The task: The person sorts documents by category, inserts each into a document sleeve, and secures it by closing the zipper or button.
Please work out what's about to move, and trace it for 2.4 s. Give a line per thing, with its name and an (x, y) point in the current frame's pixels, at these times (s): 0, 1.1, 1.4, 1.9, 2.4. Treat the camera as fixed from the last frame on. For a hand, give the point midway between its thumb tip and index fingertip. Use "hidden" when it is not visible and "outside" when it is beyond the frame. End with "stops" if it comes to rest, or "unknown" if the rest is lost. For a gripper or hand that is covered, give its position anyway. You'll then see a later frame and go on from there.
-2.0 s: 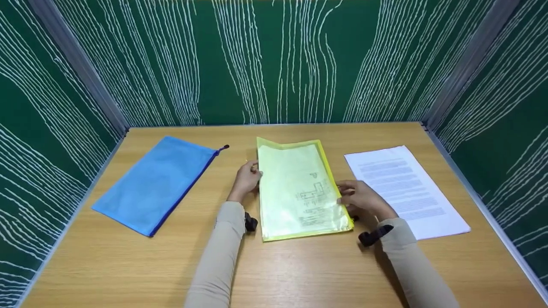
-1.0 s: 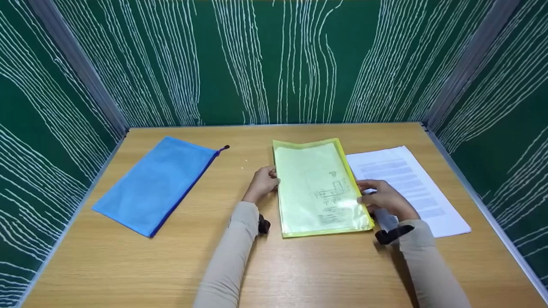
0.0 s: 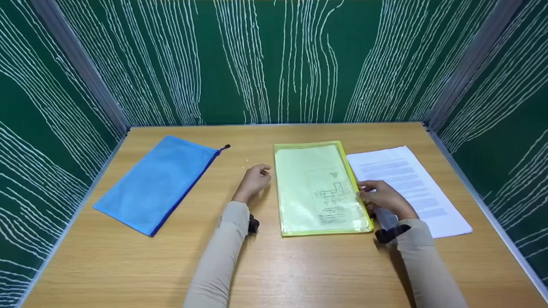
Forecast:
left hand: (282, 170) (221, 170) (208, 173) (199, 180) (198, 183)
right hand: (368, 187) (408, 169) (421, 171) (431, 182) (433, 187)

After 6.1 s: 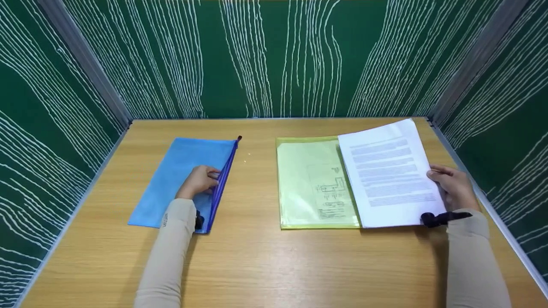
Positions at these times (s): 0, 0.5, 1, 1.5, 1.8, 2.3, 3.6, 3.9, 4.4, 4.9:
blue zipper document sleeve: (185, 181) (203, 182) (212, 183) (218, 182) (225, 181) stops
white printed document: (390, 175) (374, 176) (355, 177) (339, 178) (331, 175) (321, 178) (302, 178) (301, 179) (297, 180) (292, 181)
left hand: (230, 175) (248, 177) (258, 177) (263, 173) (269, 172) (271, 174) stops
right hand: (437, 167) (416, 167) (399, 165) (380, 166) (375, 166) (364, 168) (345, 170) (344, 171) (342, 172) (338, 173)

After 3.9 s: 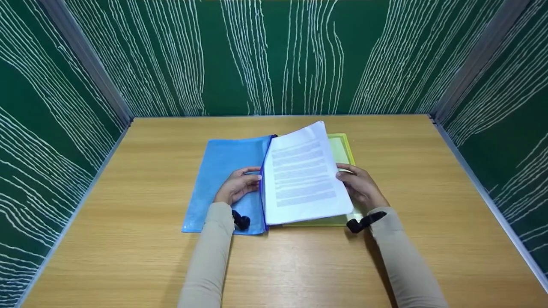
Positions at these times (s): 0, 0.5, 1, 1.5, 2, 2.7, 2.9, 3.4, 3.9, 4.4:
white printed document: (302, 176) (299, 177) (293, 179) (289, 180) (284, 180) (276, 180) stops
right hand: (345, 169) (344, 169) (339, 170) (334, 173) (328, 174) (318, 175) (317, 175) (310, 176) (306, 176) (299, 175)

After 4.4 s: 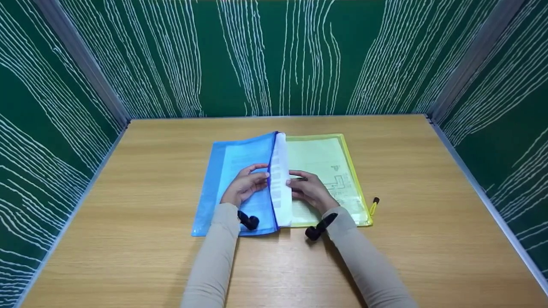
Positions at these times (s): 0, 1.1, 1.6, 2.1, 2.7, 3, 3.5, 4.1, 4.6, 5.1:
left hand: (280, 168) (282, 168) (282, 167) (283, 168) (281, 170) (280, 171) (282, 175) (284, 176) (277, 162) (278, 151)
right hand: (297, 176) (291, 174) (288, 175) (286, 176) (286, 179) (289, 180) (294, 178) (298, 175) (301, 167) (301, 156)

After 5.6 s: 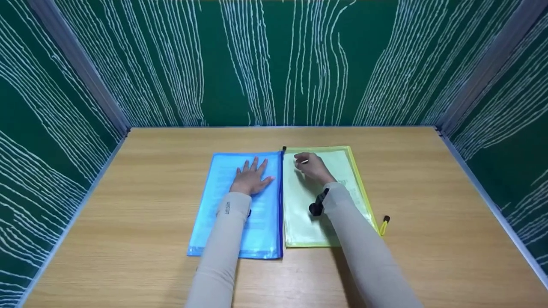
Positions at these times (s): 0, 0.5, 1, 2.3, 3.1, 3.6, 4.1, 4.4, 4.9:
right hand: (306, 160) (301, 151) (293, 151) (304, 163) (305, 170) (305, 174) (305, 176) stops

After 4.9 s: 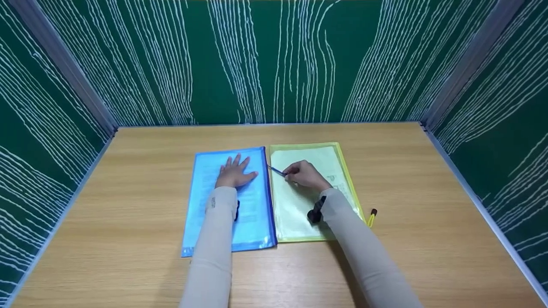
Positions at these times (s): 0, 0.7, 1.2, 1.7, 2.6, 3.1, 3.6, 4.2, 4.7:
right hand: (296, 175) (297, 179) (298, 181) (297, 186) (301, 199) (304, 205) (306, 212) (309, 220) (318, 232)

